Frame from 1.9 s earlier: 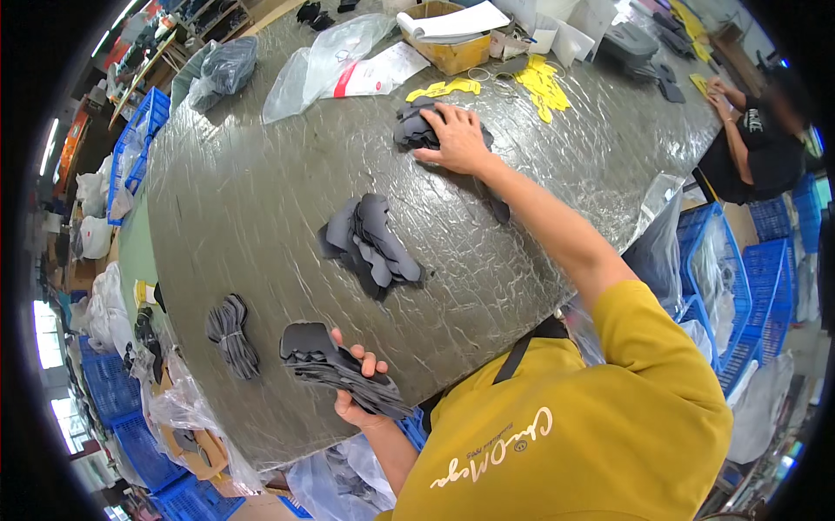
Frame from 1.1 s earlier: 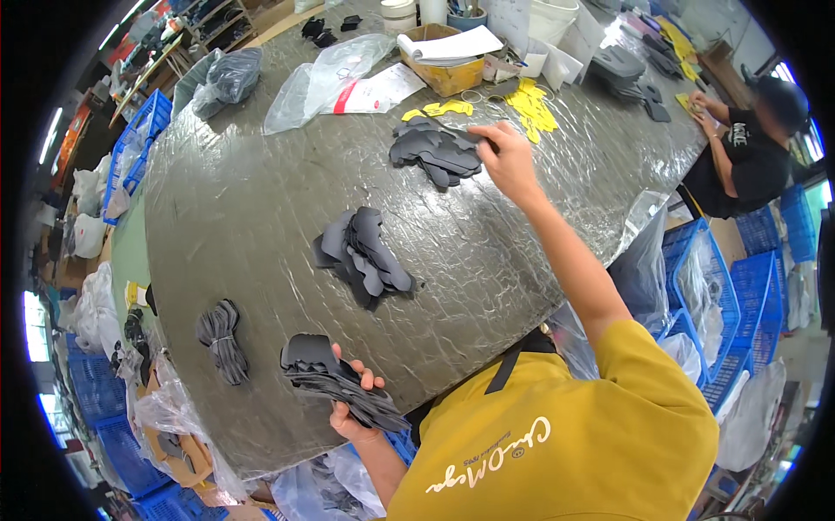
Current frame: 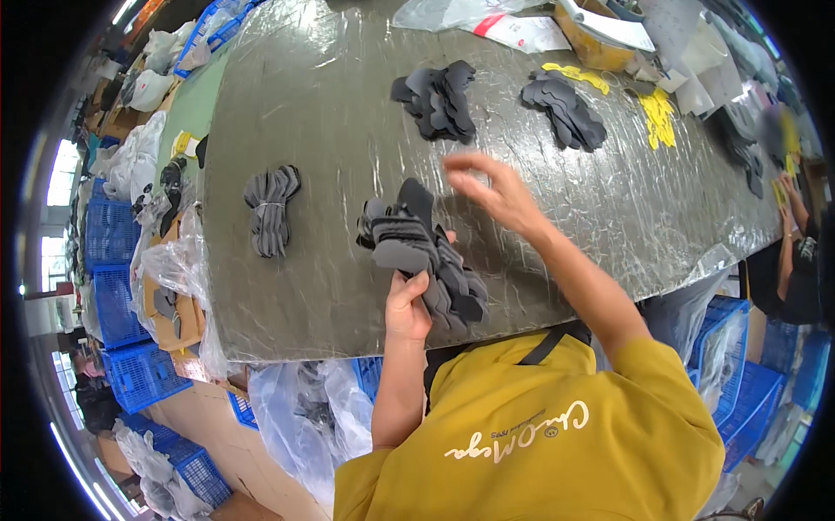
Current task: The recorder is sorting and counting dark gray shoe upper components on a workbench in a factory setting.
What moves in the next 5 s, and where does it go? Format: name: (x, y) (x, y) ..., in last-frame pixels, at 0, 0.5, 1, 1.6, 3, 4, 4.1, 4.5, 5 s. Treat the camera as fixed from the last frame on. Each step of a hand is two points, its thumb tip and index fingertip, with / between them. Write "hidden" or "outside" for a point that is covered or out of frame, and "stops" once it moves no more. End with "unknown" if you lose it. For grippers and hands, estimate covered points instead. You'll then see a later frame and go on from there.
large stack of gray shoe upper pieces: (420, 253) (466, 249) (448, 234) (442, 256) (559, 213) (487, 263) (484, 261) (483, 265) (467, 261)
small stack of gray shoe upper pieces: hidden hidden hidden (330, 223) (342, 242) stops
left hand: (420, 274)/(422, 225) (443, 249)/(472, 240) (444, 237)/(428, 204) (332, 239)/(315, 203) (579, 269)/(551, 208) (473, 263)/(479, 241) (476, 266)/(480, 241) (488, 271)/(484, 240) (483, 274)/(469, 243)
right hand: (452, 184)/(447, 164) (469, 225)/(461, 219) (444, 214)/(460, 182) (431, 236)/(424, 225) (549, 217)/(577, 173) (514, 242)/(510, 232) (511, 247)/(507, 236) (521, 242)/(513, 225) (504, 262)/(502, 244)

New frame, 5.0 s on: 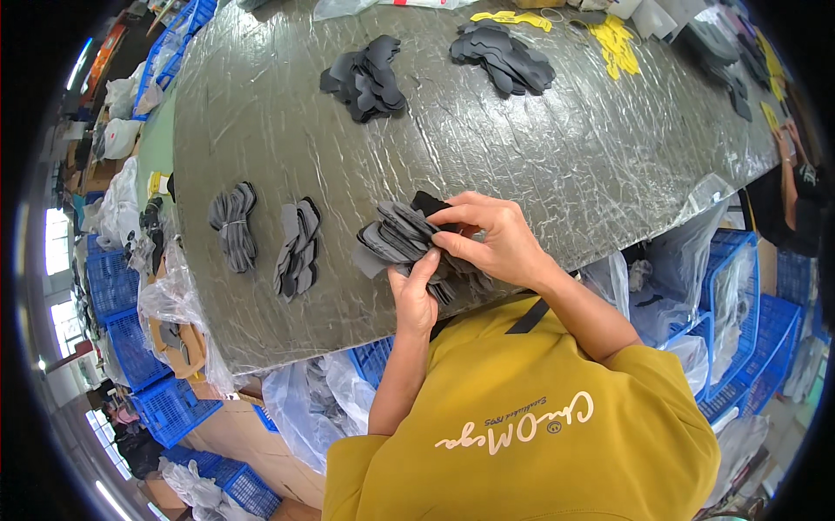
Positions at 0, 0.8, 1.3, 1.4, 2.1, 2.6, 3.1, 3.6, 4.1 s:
large stack of gray shoe upper pieces: (407, 242) (399, 249) (400, 249) (399, 249) (402, 254) (417, 253) (420, 227) (397, 233) (415, 243)
thin bunch of gray shoe pieces: hidden hidden hidden hidden (425, 225) (520, 185) hidden hidden hidden
left hand: (430, 252)/(413, 222) (422, 254)/(406, 229) (421, 254)/(407, 228) (421, 254)/(407, 228) (404, 244)/(395, 215) (408, 253)/(416, 208) (448, 229)/(432, 201) (416, 228)/(412, 211) (404, 244)/(412, 199)
right hand: (442, 237)/(436, 218) (434, 241)/(431, 225) (434, 241)/(429, 226) (434, 241)/(429, 226) (442, 236)/(441, 219) (532, 171)/(530, 144) (462, 224)/(455, 203) (442, 231)/(440, 215) (545, 142)/(552, 119)

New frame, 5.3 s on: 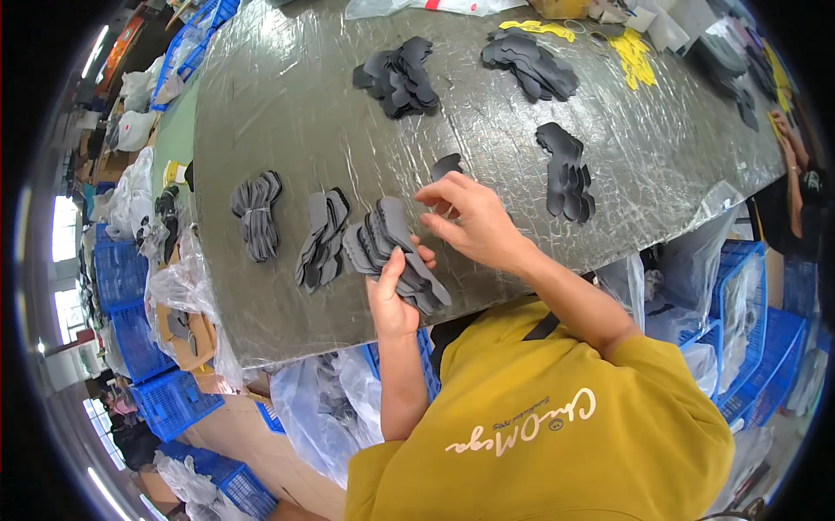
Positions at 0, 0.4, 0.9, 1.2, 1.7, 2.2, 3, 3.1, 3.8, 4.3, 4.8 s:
large stack of gray shoe upper pieces: (391, 253) (408, 245) (411, 242) (412, 241) (414, 248) (417, 246) (400, 251) (402, 249) (400, 252) stops
left hand: (393, 250)/(399, 231) (419, 250)/(419, 227) (429, 249)/(427, 227) (440, 248)/(427, 225) (419, 248)/(416, 222) (433, 251)/(417, 224) (411, 258)/(402, 228) (414, 253)/(403, 221) (419, 251)/(405, 220) (421, 259)/(416, 236) (426, 258)/(430, 241)
right hand: (428, 218)/(425, 197) (426, 237)/(427, 223) (435, 236)/(434, 222) (445, 230)/(438, 211) (563, 150)/(564, 134) (452, 223)/(449, 215) (426, 239)/(424, 220) (428, 239)/(427, 220) (433, 243)/(429, 228) (435, 245)/(432, 236) (437, 247)/(433, 242)

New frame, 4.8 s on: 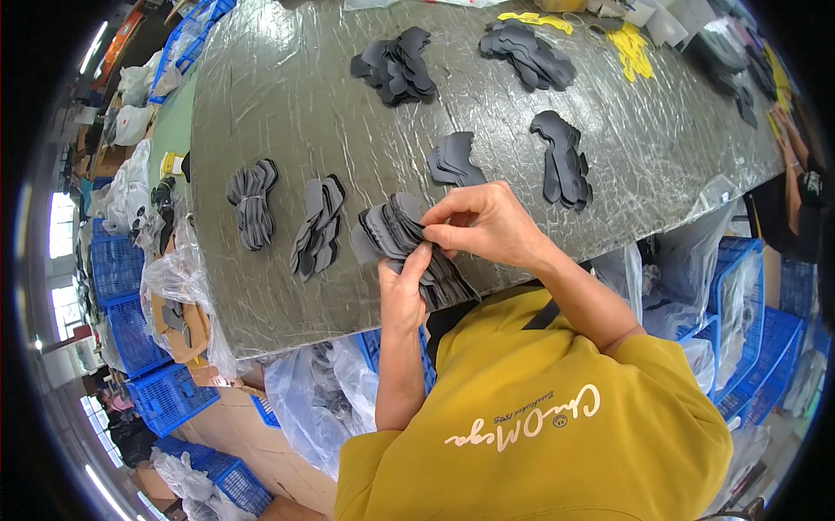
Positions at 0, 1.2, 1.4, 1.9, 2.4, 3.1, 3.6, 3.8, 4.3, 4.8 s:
large stack of gray shoe upper pieces: (402, 240) (429, 233) (420, 238) (388, 249) (401, 238) (400, 236) (410, 234) (429, 235) (383, 252) (394, 232)
left hand: (422, 242)/(427, 225) (447, 235)/(446, 209) (441, 239)/(439, 210) (389, 248)/(396, 223) (409, 249)/(410, 222) (426, 241)/(425, 220) (416, 236)/(424, 209) (439, 239)/(442, 214) (395, 244)/(399, 225) (414, 240)/(435, 247)
right hand: (434, 231)/(430, 225) (476, 204)/(467, 176) (461, 201)/(454, 191) (467, 139)/(463, 131) (415, 234)/(414, 208) (433, 224)/(427, 210) (581, 131)/(581, 102) (517, 160)/(519, 136) (459, 151)/(456, 144) (418, 234)/(419, 212)

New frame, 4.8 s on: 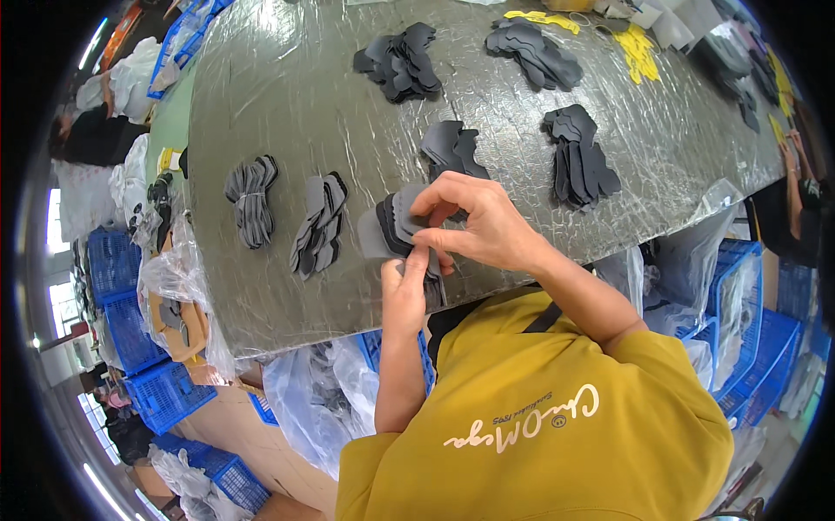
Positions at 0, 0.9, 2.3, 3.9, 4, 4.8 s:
large stack of gray shoe upper pieces: (399, 232) (404, 238) (390, 260) hidden hidden hidden
small stack of gray shoe upper pieces: (318, 224) (318, 224) (318, 224) (326, 237) (359, 243) (390, 237)
left hand: (419, 240)/(440, 248) (439, 242)/(438, 239) (405, 256)/(420, 233) (327, 238)/(322, 212) (360, 243)/(357, 213) (408, 241)/(378, 213)
right hand: (424, 235)/(425, 212) (432, 237)/(428, 212) (453, 171)/(451, 160) (417, 197)/(400, 181) (407, 192)/(395, 178) (404, 243)/(400, 204)

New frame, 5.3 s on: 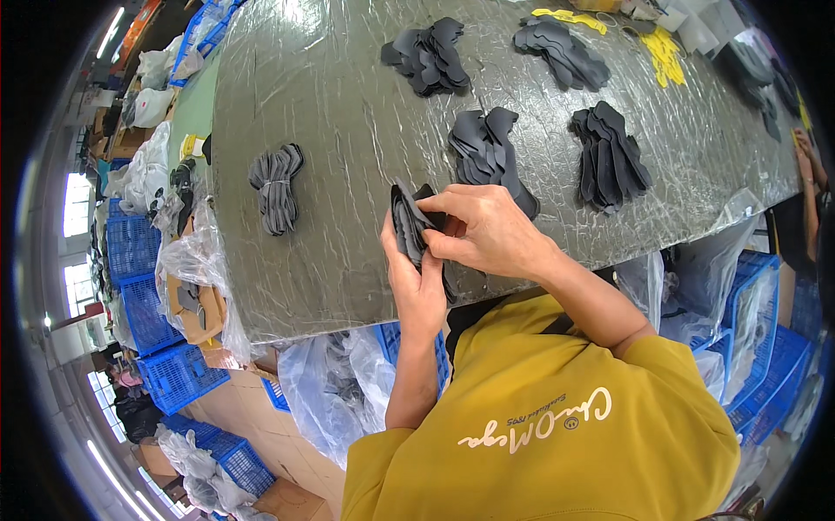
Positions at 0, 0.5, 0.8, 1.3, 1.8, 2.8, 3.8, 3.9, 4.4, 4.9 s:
small stack of gray shoe upper pieces: (415, 232) (417, 231) (411, 244) (461, 227) (443, 219) (433, 244) (422, 229) (425, 224) (469, 232) (450, 223)
left hand: (430, 239)/(397, 205) (419, 238)/(397, 211) (379, 239)/(395, 218) (436, 233)/(454, 202) (451, 229)/(431, 202) (431, 241)/(424, 206) (447, 233)/(404, 207) (440, 228)/(405, 200) (452, 228)/(454, 197) (454, 232)/(437, 202)
right hand: (434, 230)/(425, 205) (446, 217)/(440, 205) (529, 178)/(522, 158) (616, 122)/(616, 96) (454, 235)/(466, 197) (477, 168)/(476, 148) (463, 225)/(460, 217) (479, 206)/(475, 194) (626, 116)/(623, 95) (470, 240)/(474, 214)

